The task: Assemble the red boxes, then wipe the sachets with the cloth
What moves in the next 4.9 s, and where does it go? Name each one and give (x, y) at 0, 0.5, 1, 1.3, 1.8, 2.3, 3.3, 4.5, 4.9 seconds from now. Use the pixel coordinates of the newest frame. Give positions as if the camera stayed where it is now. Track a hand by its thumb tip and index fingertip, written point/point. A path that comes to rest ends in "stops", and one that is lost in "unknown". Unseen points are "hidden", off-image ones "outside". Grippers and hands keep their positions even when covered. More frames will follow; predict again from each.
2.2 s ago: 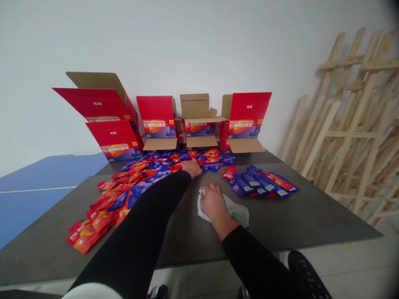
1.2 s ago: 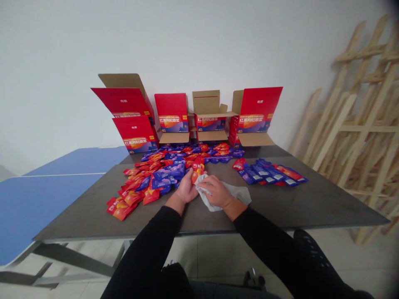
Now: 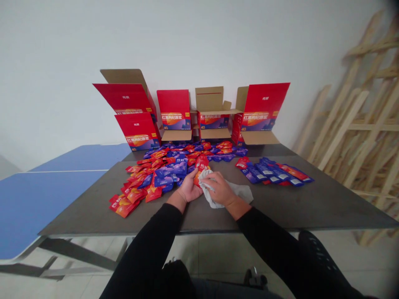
white cloth: (226, 192) (225, 191) (236, 189) (236, 190) (224, 193) (230, 190) (224, 192) (236, 190) (239, 193)
red sachet: (201, 171) (201, 180) (205, 179) (200, 170) (198, 172) (203, 180) (201, 179) (213, 166) (238, 156)
left hand: (199, 169)/(211, 170) (205, 173)/(212, 175) (206, 173)/(210, 177) (202, 173)/(202, 170) (193, 165)/(207, 167) (203, 169)/(213, 173) (205, 172)/(209, 177) (220, 158)/(219, 155) (239, 162)/(241, 156)
right hand: (206, 185)/(198, 183) (207, 186)/(198, 183) (219, 172)/(215, 166) (218, 172)/(214, 166) (204, 189)/(196, 186) (211, 181)/(203, 175) (205, 188)/(196, 184) (216, 175)/(212, 172) (216, 178)/(213, 177)

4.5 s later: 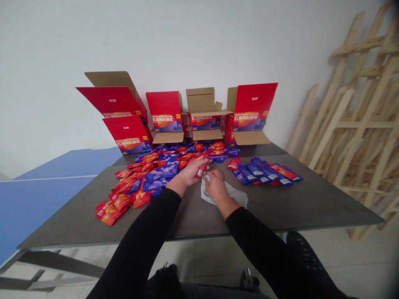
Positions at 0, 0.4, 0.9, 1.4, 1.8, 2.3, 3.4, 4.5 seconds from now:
white cloth: (227, 192) (230, 195) (232, 196) (230, 195) (229, 194) (229, 194) (217, 196) (229, 194)
red sachet: (202, 169) (228, 158) (243, 161) (239, 162) stops
purple sachet: hidden hidden hidden hidden hidden (174, 156) (192, 181) (194, 188)
left hand: (209, 161)/(209, 158) (230, 164)/(232, 157) (245, 167)/(243, 161) (214, 159)/(213, 162) (183, 166)/(169, 157) (180, 163)/(171, 155) (192, 174)/(202, 179) (198, 183)/(201, 181)
right hand: (207, 178)/(203, 175) (207, 181)/(204, 179) (199, 183)/(197, 172) (205, 182)/(205, 183) (206, 182)/(206, 183) (206, 182)/(205, 183) (193, 192)/(186, 188) (209, 173)/(206, 169)

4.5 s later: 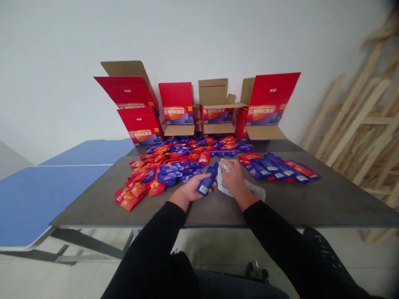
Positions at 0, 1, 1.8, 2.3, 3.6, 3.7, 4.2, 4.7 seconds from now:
white cloth: (242, 187) (235, 189) (243, 186) (243, 186) (237, 188) (238, 187) (244, 185) (227, 190)
purple sachet: (208, 179) (203, 173) (208, 182) (200, 172) (205, 178) (206, 178) (209, 181) (204, 169)
left hand: (211, 174)/(214, 173) (203, 166)/(210, 166) (210, 174)/(214, 174) (198, 166)/(205, 165) (206, 165)/(212, 167) (207, 167)/(212, 169) (209, 171)/(216, 175) (201, 163)/(212, 170)
right hand: (222, 166)/(219, 162) (208, 182)/(203, 181) (221, 169)/(216, 166) (222, 167)/(218, 164) (210, 178)/(206, 176) (212, 176)/(208, 173) (222, 166)/(219, 163) (203, 188)/(197, 186)

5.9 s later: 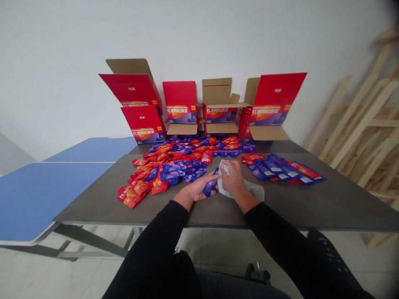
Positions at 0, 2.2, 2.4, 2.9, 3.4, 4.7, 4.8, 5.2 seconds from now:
purple sachet: hidden hidden hidden hidden (198, 168) (203, 164) (203, 162) (200, 160)
left hand: (219, 175)/(217, 178) (245, 147)/(243, 147) (228, 154)/(224, 153) (195, 181)/(195, 176) (190, 181)/(197, 175) (208, 168)/(205, 163) (206, 170)/(204, 159) (208, 169)/(205, 167)

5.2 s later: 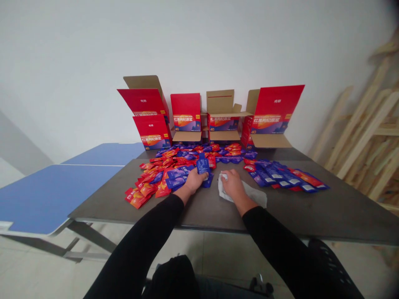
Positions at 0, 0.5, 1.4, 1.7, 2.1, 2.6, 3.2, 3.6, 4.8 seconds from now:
white cloth: (246, 191) (237, 192) (239, 192) (242, 191) (246, 191) (227, 195) (234, 192) (240, 191) (233, 193)
purple sachet: (203, 164) (204, 173) (210, 180) (211, 182) (210, 179) (206, 172) (207, 185) (210, 184) (203, 171)
left hand: (210, 174)/(207, 171) (202, 168)/(211, 171) (210, 170)/(218, 175) (211, 172)/(217, 177) (207, 171)/(218, 175) (204, 167)/(215, 175) (214, 175)/(214, 181) (215, 175)/(216, 182) (204, 166)/(207, 165)
right hand: (223, 176)/(221, 173) (214, 181)/(210, 177) (214, 180)/(210, 176) (218, 175)/(215, 171) (225, 169)/(224, 167) (205, 193)/(199, 189) (213, 181)/(207, 175) (220, 173)/(218, 168) (210, 186)/(204, 182)

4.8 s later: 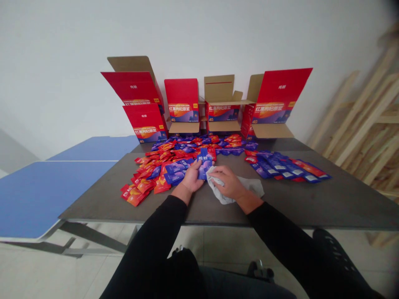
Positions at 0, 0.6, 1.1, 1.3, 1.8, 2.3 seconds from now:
white cloth: (237, 187) (241, 185) (247, 184) (249, 185) (231, 189) (237, 187)
purple sachet: (204, 164) (210, 173) (213, 180) (209, 174) (208, 168) (206, 182)
left hand: (205, 159)/(208, 158) (213, 167)/(215, 166) (216, 171)/(217, 173) (208, 164)/(216, 166) (203, 158)/(217, 169) (209, 162)/(218, 173)
right hand: (212, 181)/(206, 176) (216, 176)/(209, 172) (225, 166)/(220, 162) (228, 165)/(223, 160) (207, 189)/(199, 186) (213, 178)/(206, 173)

